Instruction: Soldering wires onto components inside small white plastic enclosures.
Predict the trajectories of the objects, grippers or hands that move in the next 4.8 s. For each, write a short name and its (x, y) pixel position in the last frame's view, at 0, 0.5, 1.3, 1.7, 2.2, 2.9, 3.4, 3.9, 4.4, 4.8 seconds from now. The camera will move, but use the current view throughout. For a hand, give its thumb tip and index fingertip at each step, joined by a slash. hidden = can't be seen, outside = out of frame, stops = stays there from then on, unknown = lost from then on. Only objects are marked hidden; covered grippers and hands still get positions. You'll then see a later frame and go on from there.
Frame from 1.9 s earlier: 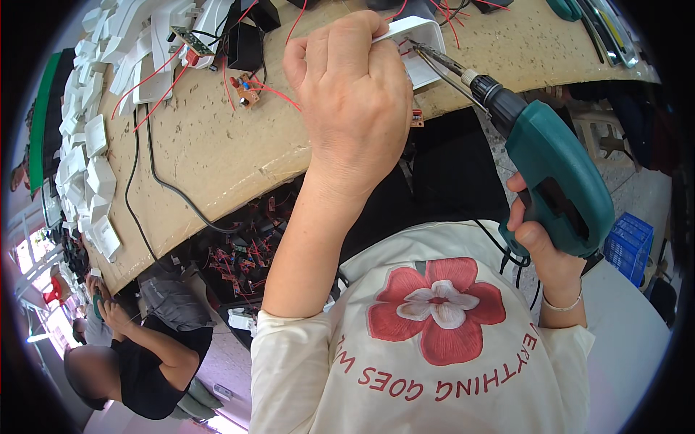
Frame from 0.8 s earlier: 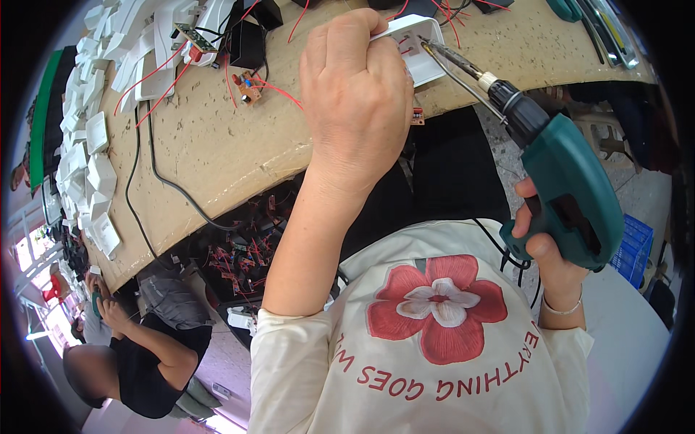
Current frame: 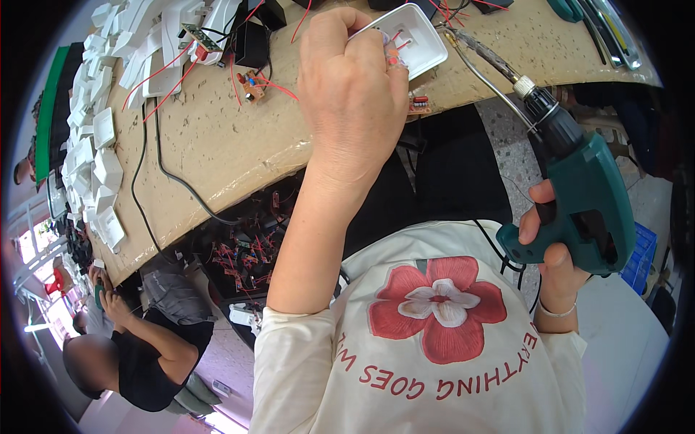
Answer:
teal soldering gun: (586, 197) (608, 185) (571, 200) (552, 181) stops
white plastic enclosure: (404, 46) (425, 90) (400, 69) (404, 64) stops
small circuit board with wires and black battery: (418, 104) (438, 136) (414, 124) (418, 120) (418, 120) (420, 120) stops
left hand: (386, 57)/(379, 37) (412, 108)/(397, 98) (387, 92)/(378, 74) (389, 85)/(381, 69) unknown
right hand: (556, 255)/(554, 170) (590, 238)/(585, 163) (552, 257)/(549, 175) (530, 237)/(526, 169) (524, 229)/(526, 162) (524, 232)/(525, 165) (520, 233)/(521, 186) (514, 232)/(519, 188) (515, 234)/(517, 173) (509, 234)/(516, 186)

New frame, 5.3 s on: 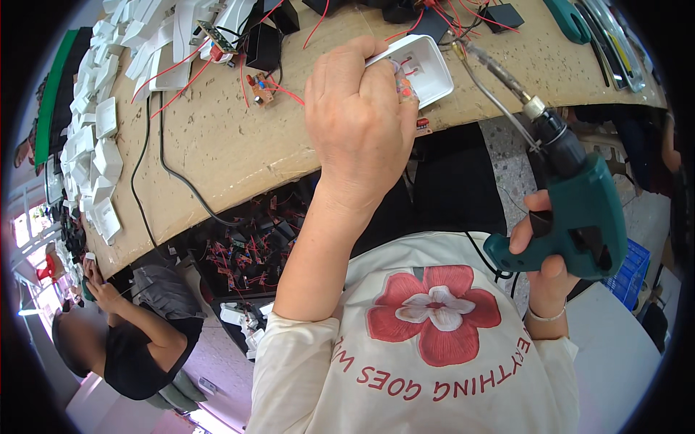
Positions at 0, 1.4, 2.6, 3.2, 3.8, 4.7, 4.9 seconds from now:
teal soldering gun: (584, 212) (605, 163) (592, 157) (596, 163) (589, 154) (583, 142) (563, 120)
white plastic enclosure: (413, 74) (412, 130) (155, 140) stops
white plastic enclosure: hidden hidden (152, 77) (371, 69) (382, 64) stops
small circuit board with wires and black battery: (422, 126) (431, 179) (130, 159) stops
small circuit board with red wires: (216, 52) (216, 52) (216, 52) (216, 52) (216, 52) (206, 38) (364, 116)
left hand: (397, 92)/(388, 73) (399, 140)/(378, 128) (143, 99)/(143, 90) (401, 116)/(398, 104) (222, 97)/(203, 86) (208, 29)/(218, 9) (365, 108)/(377, 91)
right hand: (551, 270)/(540, 188) (601, 211)/(574, 160) (592, 194)/(564, 138) (596, 203)/(571, 145) (593, 198)/(565, 143) (593, 194)/(552, 123) (584, 177)/(522, 101)

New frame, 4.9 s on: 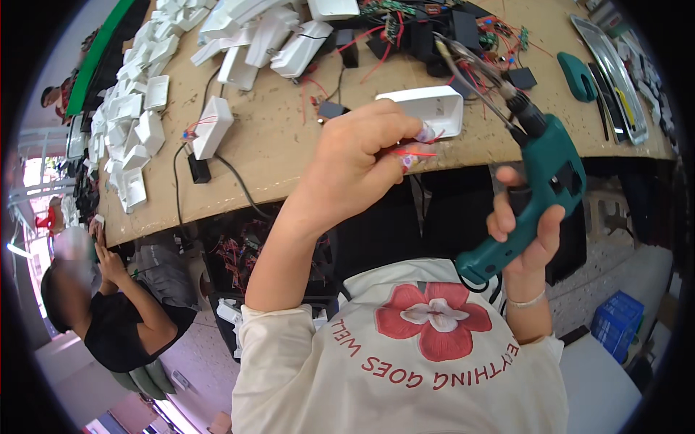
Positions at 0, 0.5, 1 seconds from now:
teal soldering gun: (551, 168) (530, 147) (516, 135)
small circuit board with red wires: (404, 150) (429, 160) (420, 159)
left hand: (405, 144)/(416, 133) (435, 156)/(439, 144) (423, 155)/(425, 141)
right hand: (563, 212)/(521, 152) (549, 176)/(502, 125) (527, 151)/(487, 112)

